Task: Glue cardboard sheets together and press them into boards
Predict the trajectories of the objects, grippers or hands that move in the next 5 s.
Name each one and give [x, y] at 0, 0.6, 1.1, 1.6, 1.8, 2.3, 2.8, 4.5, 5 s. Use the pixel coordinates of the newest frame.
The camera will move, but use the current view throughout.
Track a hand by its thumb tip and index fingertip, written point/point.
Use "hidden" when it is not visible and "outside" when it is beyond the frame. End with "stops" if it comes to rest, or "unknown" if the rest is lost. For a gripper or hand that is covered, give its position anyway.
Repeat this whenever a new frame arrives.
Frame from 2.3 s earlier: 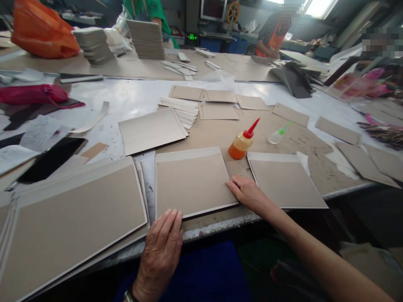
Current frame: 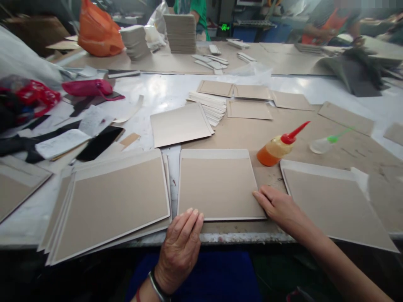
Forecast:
brown cardboard board with pale border: [218, 185] [219, 185] [215, 186] [218, 184] [217, 184] [219, 185] [215, 184] [212, 187] [220, 172]
right hand: [254, 193]/[263, 204] [253, 192]/[261, 203] [255, 191]/[261, 203] [254, 192]/[256, 201] [253, 192]/[256, 200] [252, 192]/[257, 200] [253, 192]/[255, 200] [203, 160]/[204, 160] [201, 165]/[204, 161]

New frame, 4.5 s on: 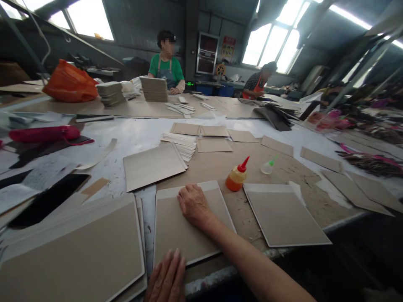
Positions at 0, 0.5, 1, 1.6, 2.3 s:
brown cardboard board with pale border: [191, 222] [197, 205] [195, 221] stops
right hand: [180, 196]/[181, 196] [179, 201]/[182, 196] [187, 201]/[186, 200] [174, 224]/[177, 203] [190, 230]/[195, 203]

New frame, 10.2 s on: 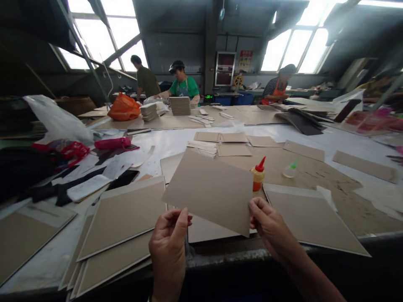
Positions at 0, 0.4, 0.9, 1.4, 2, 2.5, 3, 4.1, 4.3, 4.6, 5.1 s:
thin brown cardboard sheet: [211, 191] [225, 200] [219, 206] [217, 208] [219, 210] [218, 211] [218, 212] [218, 211] [219, 211] [218, 213] [217, 214]
left hand: [185, 209]/[179, 211] [183, 216]/[180, 217] [193, 225]/[189, 230] [192, 235]/[190, 237] [192, 239]/[190, 236] [196, 240]/[189, 236] [197, 242]/[189, 237] [195, 241]/[192, 235] [196, 241]/[192, 236] [195, 247]/[193, 238] [192, 252]/[193, 240]
right hand: [248, 201]/[252, 212] [260, 202]/[264, 215] [246, 199]/[250, 205] [246, 205]/[250, 210] stops

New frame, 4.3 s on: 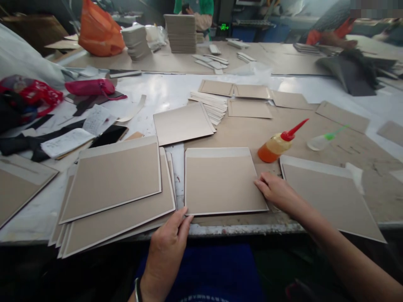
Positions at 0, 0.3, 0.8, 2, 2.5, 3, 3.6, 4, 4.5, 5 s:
left hand: [192, 218]/[188, 209] [191, 223]/[189, 211] [188, 224]/[190, 211] [199, 230]/[202, 217] [196, 230]/[201, 214] [203, 229]/[204, 211] [220, 234]/[218, 213] [221, 227]/[219, 213] [216, 228]/[223, 210] [222, 230]/[227, 214]

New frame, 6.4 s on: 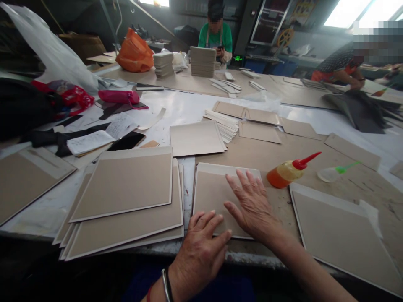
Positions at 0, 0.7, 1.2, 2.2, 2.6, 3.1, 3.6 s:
thin brown cardboard sheet: [228, 202] [233, 203] [237, 204] [219, 214] [210, 216] [185, 215] [167, 211]
pale grey backing board: [227, 170] [229, 171] [229, 170] [214, 158] [207, 161] [184, 163] [169, 162]
left hand: [224, 244]/[236, 234] [205, 234]/[198, 212] [209, 235]/[201, 212] [183, 235]/[180, 213] [171, 238]/[174, 219] [152, 234]/[156, 218] [135, 233]/[144, 215]
right hand: [227, 202]/[228, 179] [269, 207]/[264, 202] [277, 205]/[268, 196] [268, 238]/[261, 207] [259, 231]/[248, 202] [247, 261]/[234, 206] [221, 249]/[211, 203]

